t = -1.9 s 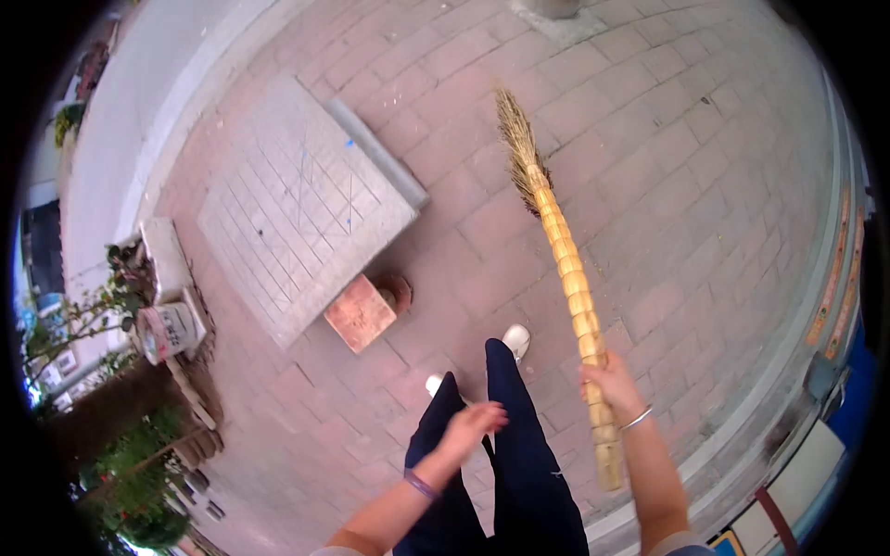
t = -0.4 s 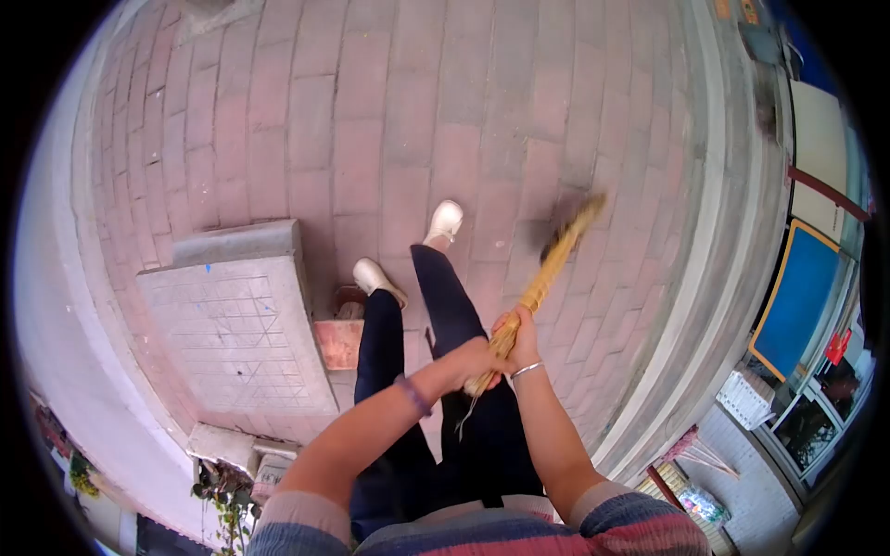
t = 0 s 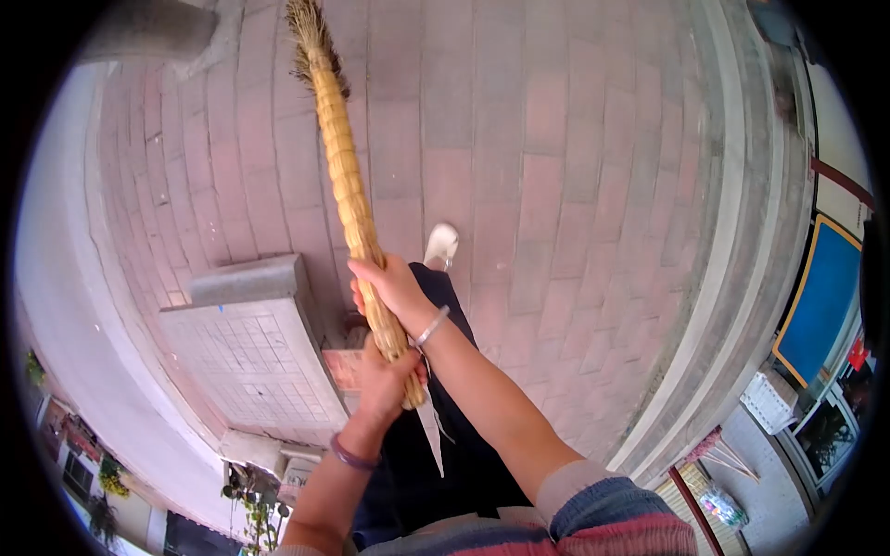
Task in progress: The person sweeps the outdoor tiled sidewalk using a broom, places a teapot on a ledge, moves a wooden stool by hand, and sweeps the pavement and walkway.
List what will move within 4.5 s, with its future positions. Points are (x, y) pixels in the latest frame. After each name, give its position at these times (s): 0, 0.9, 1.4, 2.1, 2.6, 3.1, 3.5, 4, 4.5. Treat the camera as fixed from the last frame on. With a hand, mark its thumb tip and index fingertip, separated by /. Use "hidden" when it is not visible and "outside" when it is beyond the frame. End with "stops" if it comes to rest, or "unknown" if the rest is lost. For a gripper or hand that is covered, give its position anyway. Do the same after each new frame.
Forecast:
yellow straw broom: (349, 195) (497, 63) (672, 149) (704, 97) outside outside outside (211, 22) (143, 154)
left hand: (420, 355)/(408, 340) (566, 233)/(562, 222) (649, 183)/(644, 183) (708, 101)/(704, 101) outside outside outside (225, 54)/(234, 64) (172, 149)/(178, 160)
right hand: (360, 262)/(364, 273) (513, 134)/(514, 149) (638, 163)/(632, 169) (681, 116)/(677, 120) outside outside (275, 5)/(284, 10) (203, 58)/(215, 60) (146, 162)/(158, 165)

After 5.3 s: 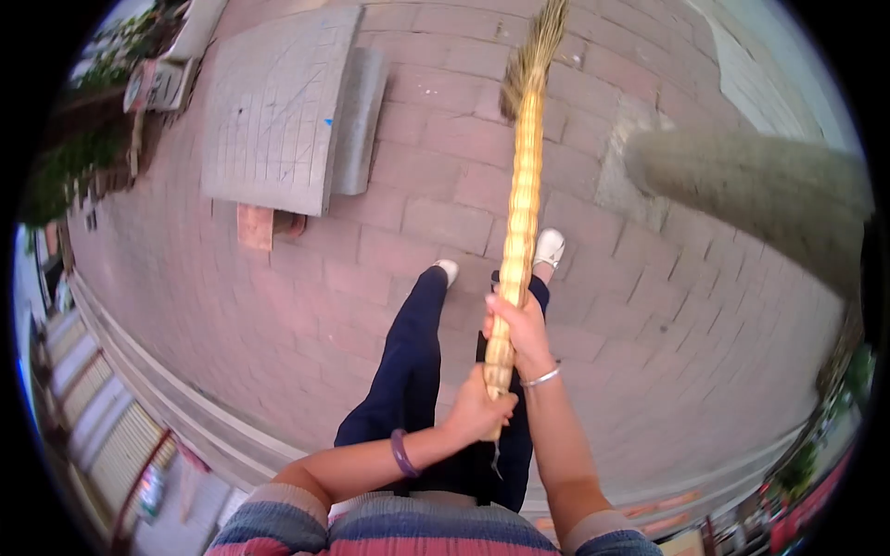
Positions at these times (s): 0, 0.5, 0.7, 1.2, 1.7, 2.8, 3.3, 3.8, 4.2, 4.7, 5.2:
yellow straw broom: (523, 215) (452, 271) (519, 157) (475, 321) (508, 164) outside outside outside outside outside outside
left hand: (512, 400)/(501, 380) (549, 311)/(548, 303) (577, 256)/(570, 244) (589, 360)/(585, 352) (617, 292)/(606, 283) outside outside outside unknown
right hand: (489, 301)/(495, 295) (480, 297)/(486, 303) (525, 192)/(528, 199) (519, 350)/(526, 350) (543, 225)/(545, 229) outside outside outside outside outside outside

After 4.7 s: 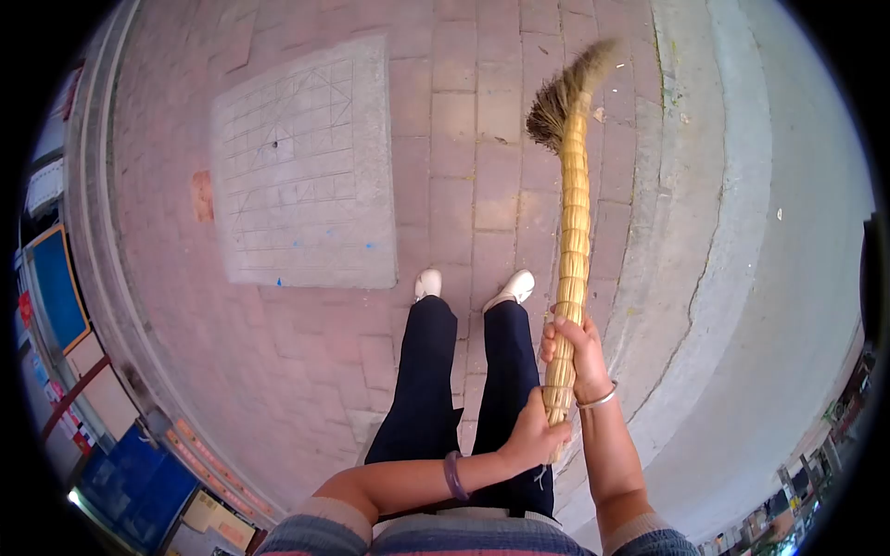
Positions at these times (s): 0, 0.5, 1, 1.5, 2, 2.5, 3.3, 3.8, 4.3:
yellow straw broom: (574, 243) (574, 248) (495, 26) outside outside (639, 63) (692, 29) outside outside
left hand: (567, 423)/(556, 403) (573, 360)/(571, 349) (532, 171)/(517, 158) (306, 6)/(306, 9) (493, 31)/(486, 39) (644, 102)/(636, 104) (673, 17)/(668, 22) outside outside
right hand: (553, 320)/(552, 315) (559, 282)/(555, 286) (504, 79)/(497, 88) outside/(425, 10) (533, 15)/(529, 22) (624, 79)/(616, 83) (669, 29)/(666, 31) outside outside

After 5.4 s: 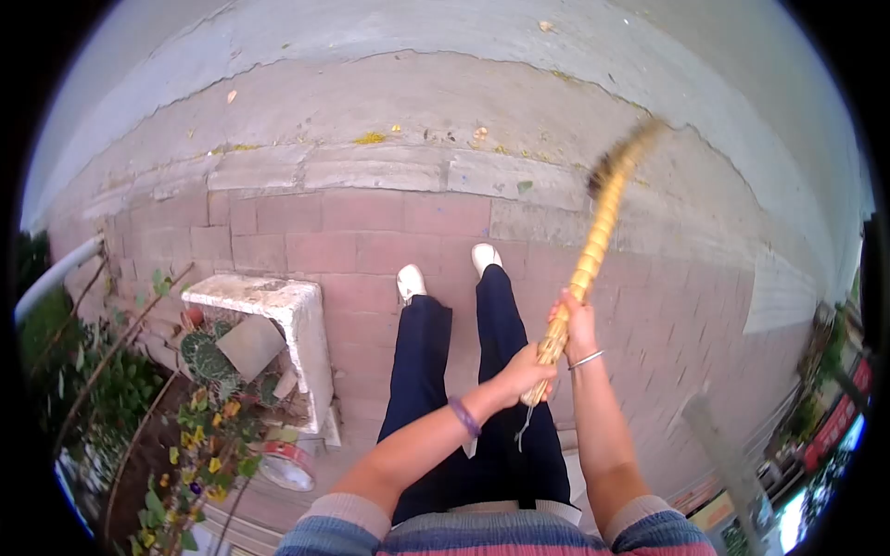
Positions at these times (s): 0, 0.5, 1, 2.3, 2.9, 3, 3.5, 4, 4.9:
yellow straw broom: (591, 260) (572, 301) (633, 397) (679, 233) (644, 342) (673, 308) (659, 397) (722, 330) (719, 329)
left hand: (553, 373)/(551, 360) (563, 409)/(565, 399) (586, 455)/(581, 441) (633, 278)/(628, 261) (649, 337)/(641, 333) (664, 328)/(658, 323) (657, 393)/(653, 386) (702, 358)/(702, 350) (745, 320)/(740, 309)
right hand: (557, 293)/(556, 300) (554, 338)/(552, 345) (602, 404)/(597, 405) (669, 238)/(661, 238) (630, 320)/(626, 319) (659, 294)/(654, 295) (654, 374)/(650, 374) (717, 331)/(712, 331) (730, 300)/(727, 300)

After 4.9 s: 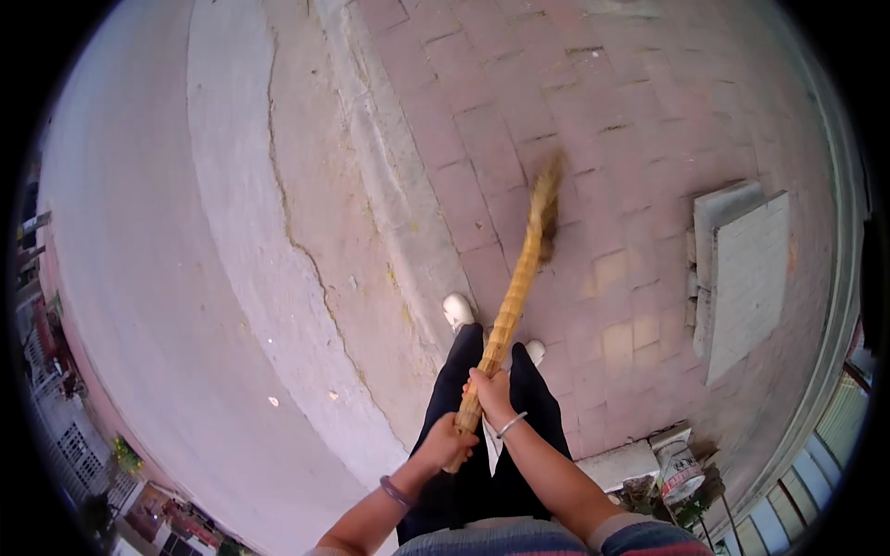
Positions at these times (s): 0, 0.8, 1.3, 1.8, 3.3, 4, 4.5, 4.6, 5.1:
yellow straw broom: (513, 306) (545, 208) (670, 158) (619, 65) (572, 35) (500, 10) (477, 47) (416, 68) (588, 74)
left hand: (477, 437)/(468, 425) (515, 309)/(509, 305) (640, 271)/(626, 258) (676, 179)/(672, 174) (568, 96)/(556, 97) (519, 62)/(513, 64) (478, 105)/(473, 109) (449, 125)/(441, 128) (567, 147)/(559, 150)
right hand: (463, 370)/(466, 375) (511, 246)/(511, 252) (634, 200)/(632, 207) (626, 112)/(621, 122) (541, 58)/(546, 64) (489, 35)/(495, 42) (460, 87)/(464, 93) (411, 106)/(418, 111) (559, 111)/(561, 117)

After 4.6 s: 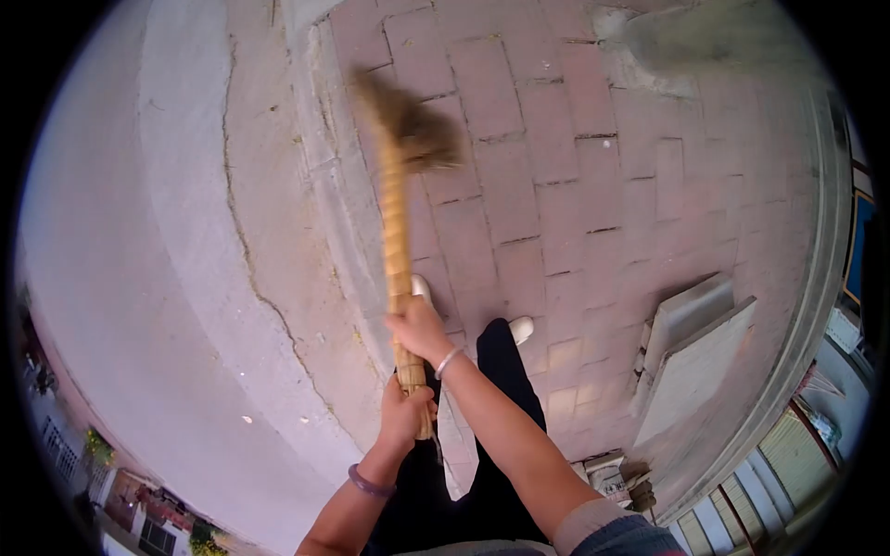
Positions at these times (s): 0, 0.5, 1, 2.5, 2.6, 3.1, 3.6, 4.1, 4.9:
yellow straw broom: (398, 253) (595, 294) (525, 318) (262, 283) (248, 259) (442, 47) outside outside (293, 21)
left hand: (436, 392)/(427, 379) (539, 408)/(533, 393) (511, 470)/(501, 456) (342, 397)/(334, 388) (349, 387)/(338, 375) (408, 180)/(405, 179) (483, 63)/(475, 62) (318, 58)/(312, 63) (210, 151)/(219, 147)
right hand: (393, 318)/(400, 316) (548, 333)/(547, 338) (497, 406)/(502, 402) (288, 336)/(300, 341) (280, 322)/(293, 323) (402, 117)/(409, 130) (491, 19)/(489, 31) (294, 16)/(310, 25) (233, 91)/(249, 97)

